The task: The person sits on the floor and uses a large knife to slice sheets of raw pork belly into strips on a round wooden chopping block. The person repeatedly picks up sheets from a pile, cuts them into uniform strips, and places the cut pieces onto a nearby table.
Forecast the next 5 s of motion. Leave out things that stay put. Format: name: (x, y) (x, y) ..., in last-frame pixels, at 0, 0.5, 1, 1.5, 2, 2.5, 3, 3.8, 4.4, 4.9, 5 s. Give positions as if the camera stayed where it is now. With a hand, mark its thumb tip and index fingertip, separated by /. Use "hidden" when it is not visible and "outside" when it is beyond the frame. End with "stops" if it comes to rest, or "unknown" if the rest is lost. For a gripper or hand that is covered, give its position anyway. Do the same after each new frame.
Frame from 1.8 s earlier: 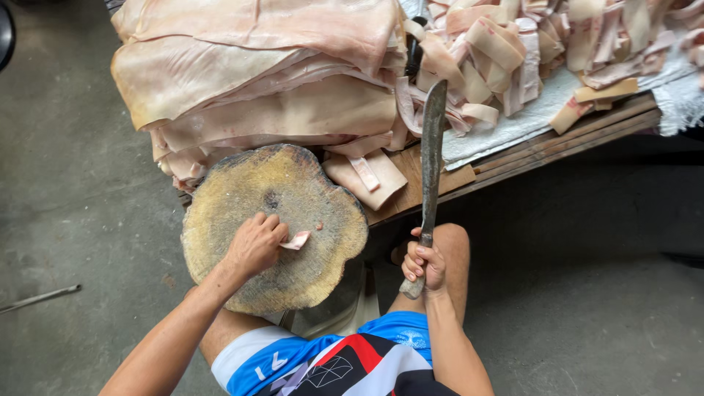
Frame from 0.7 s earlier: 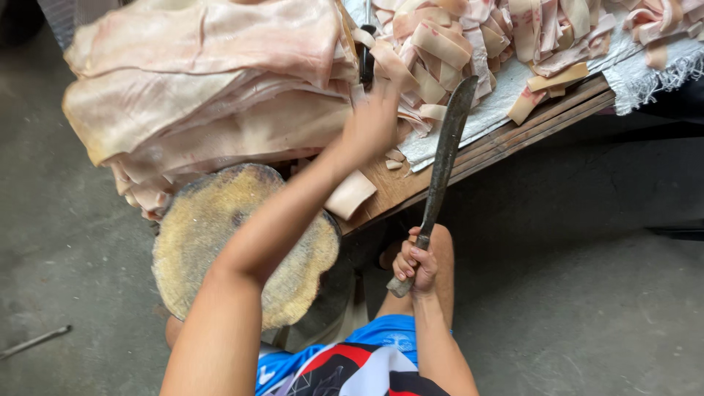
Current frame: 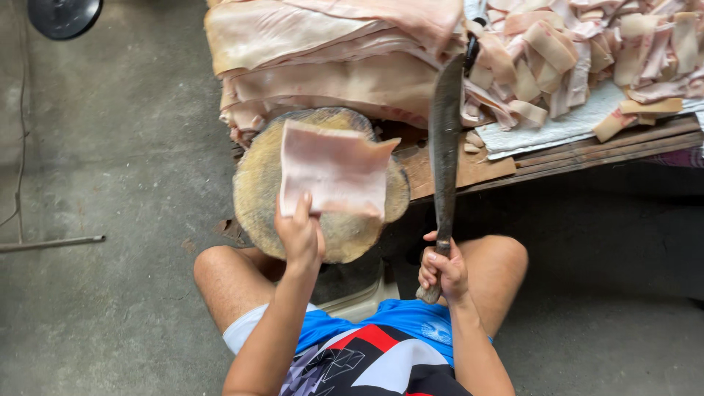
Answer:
large machete knife: (444, 171) (337, 183) (410, 146) (360, 168) (322, 166) (340, 186) (311, 190) (328, 187) (352, 170) (314, 163) (318, 165)
squarish pork belly sheet: (334, 171) (311, 204) (312, 202) (303, 204) (311, 198) (312, 206) (302, 206) (308, 206) (294, 215) (301, 198) (300, 201)
left hand: (307, 196)/(297, 181) (280, 201)/(280, 195) (275, 204)/(275, 197) (276, 196)/(274, 187) (284, 196)/(286, 188) (286, 203)/(288, 193) (272, 206)/(275, 199) (287, 199)/(288, 195) (280, 204)/(285, 201) (281, 195)/(283, 190) (270, 209)/(272, 201)
right hand: (432, 255)/(428, 236) (368, 264)/(365, 238) (400, 313)/(407, 293) (384, 247)/(384, 217) (365, 260)/(363, 228) (373, 259)/(372, 233) (348, 262)/(343, 234) (362, 257)/(360, 231) (383, 317)/(394, 298) (358, 257)/(354, 223) (371, 285)/(369, 253)

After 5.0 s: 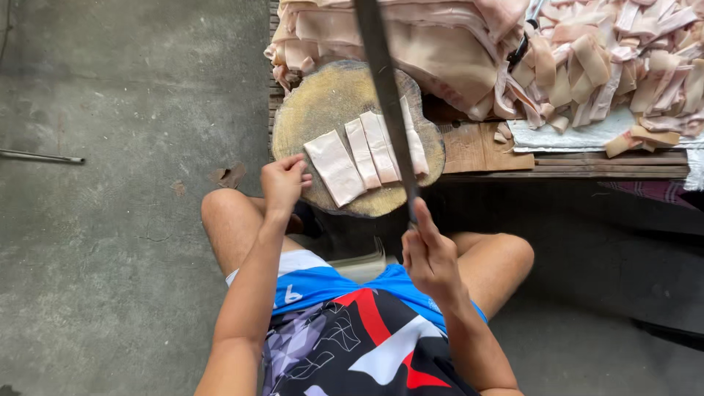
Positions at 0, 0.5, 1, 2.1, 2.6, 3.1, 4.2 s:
large machete knife: (394, 116) (357, 133) (467, 153) (575, 149) (500, 150) (542, 142) (660, 138)
squarish pork belly sheet: (363, 154) (363, 154) (398, 145) (564, 66) hidden hidden hidden
long pork belly sheet: hidden hidden outside outside outside hidden (360, 143)
left hand: (303, 161)/(303, 155) (316, 156)/(312, 146) (361, 163)/(414, 143) (548, 53)/(532, 5) outside unknown
right hand: (411, 239)/(422, 205) (381, 216)/(383, 189) (451, 224)/(468, 201) (525, 215)/(552, 201) (477, 212)/(495, 192) (513, 213)/(533, 189) (470, 237)/(457, 222)

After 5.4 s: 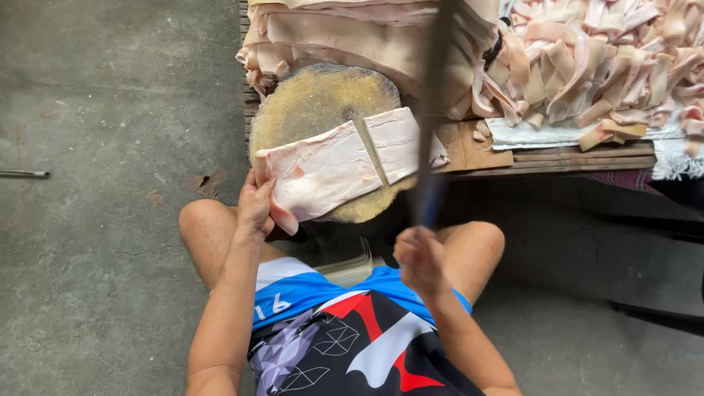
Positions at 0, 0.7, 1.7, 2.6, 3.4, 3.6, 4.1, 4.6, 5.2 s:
large machete knife: (433, 116) (340, 150) (415, 124) (372, 138) (331, 160) (353, 140) (349, 174) (356, 174) (382, 165)
long pork belly sheet: (336, 167) (334, 166) (333, 170) (332, 170) (325, 170) (329, 168) (327, 175) (307, 175) (317, 199)
bunch of pork strips: hidden hidden hidden hidden hidden hidden hidden (375, 151) (397, 147)
left hand: (273, 176)/(270, 163) (281, 177)/(278, 164) (286, 177)/(282, 163) (290, 167)/(286, 153) (283, 171)/(286, 159) (284, 169)/(287, 156) (287, 168)/(287, 157) (277, 153)/(281, 145) (308, 161)/(317, 154)
right hand: (406, 251)/(415, 229) (369, 228)/(369, 200) (402, 257)/(414, 232) (393, 241)/(399, 211) (366, 237)/(365, 210) (386, 245)/(390, 212) (377, 243)/(375, 217) (387, 251)/(388, 223) (400, 237)/(405, 211)

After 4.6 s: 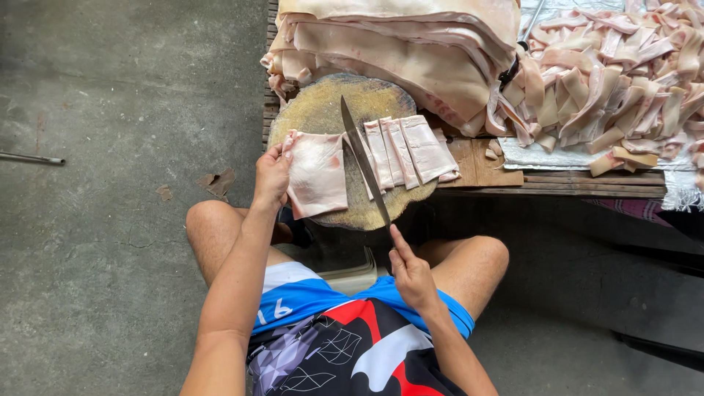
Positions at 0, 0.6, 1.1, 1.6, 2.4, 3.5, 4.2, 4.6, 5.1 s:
large machete knife: (367, 174) (393, 167) (346, 162) (367, 165) (349, 164) (339, 167) (330, 157) (346, 158) (365, 205)
long pork belly sheet: (318, 173) (328, 195) (333, 184) (332, 186) (332, 183) (327, 184) (331, 171) stops
bunch of pork strips: (387, 152) (410, 150) (391, 146) stops
left hand: (291, 148)/(295, 141) (323, 157)/(332, 151) (296, 177)/(301, 169) (293, 173)/(299, 167) (297, 168)/(299, 163) (297, 170)/(298, 166) (276, 171)/(278, 165) (310, 171)/(294, 150) (328, 149)/(323, 142)
right hand: (392, 251)/(395, 223) (406, 239)/(412, 214) (373, 239)/(375, 213) (389, 253)/(395, 230) (371, 240)/(373, 211) (363, 254)/(368, 230) (357, 246)/(358, 222) (368, 234)/(369, 207) (387, 284)/(387, 251)

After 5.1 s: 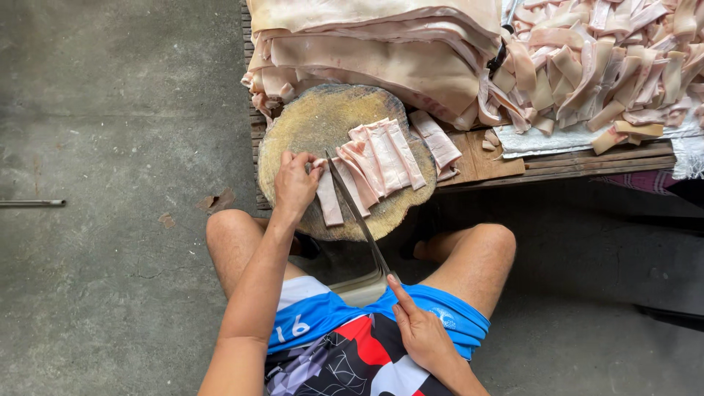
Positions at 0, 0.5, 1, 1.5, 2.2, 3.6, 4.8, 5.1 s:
large machete knife: (362, 223) (357, 193) (442, 163) (441, 168) (507, 178) (413, 186) (405, 149) (377, 157)
bunch of pork strips: (378, 162) (378, 162) (389, 164) (366, 162) (390, 143) hidden hidden hidden
rectangular pork belly piece: (437, 143) (437, 143) (437, 143) (437, 143) (437, 143) (349, 189) (338, 186) (337, 191)
left hand: (320, 168)/(314, 161) (319, 162)/(320, 160) (324, 205)/(387, 171) (321, 203)/(396, 182) (389, 153)/(388, 143) (311, 233)/(323, 200) (294, 183)/(295, 173) (291, 187)/(293, 178)
right hand: (391, 302)/(388, 268) (376, 260)/(383, 249) (431, 222)/(433, 226) (433, 218)/(437, 226) (482, 235)/(477, 246) (412, 258)/(416, 267) (413, 247)/(422, 217) (394, 242)/(398, 214)

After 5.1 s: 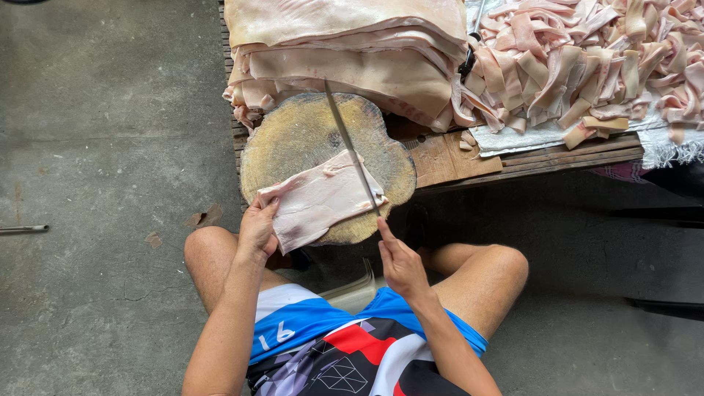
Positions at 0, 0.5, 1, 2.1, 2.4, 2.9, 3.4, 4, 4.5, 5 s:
large machete knife: (355, 162) (482, 122) (377, 167) (363, 150) (332, 189) (396, 147) (356, 189) (329, 188) (396, 153) (335, 161)
rectangular pork belly piece: (322, 199) (323, 199) (325, 205) (319, 199) (322, 203) (315, 201) (292, 208) (315, 205) (314, 202) (311, 210)
left hand: (277, 198)/(279, 189) (274, 201)/(277, 188) (276, 204)/(280, 193) (275, 204)/(278, 190) (277, 205)/(279, 192) (279, 200)/(276, 188) (275, 191)/(277, 183) (286, 205)/(281, 201) (282, 204)/(283, 207) (286, 206)/(287, 209)
right hand: (379, 244)/(380, 215) (418, 272)/(423, 253) (395, 252)/(397, 225) (391, 267)/(398, 234) (366, 262)/(363, 239) (389, 275)/(398, 254) (386, 258)/(385, 231) (364, 266)/(361, 239) (384, 284)/(395, 264) (376, 271)/(378, 239)

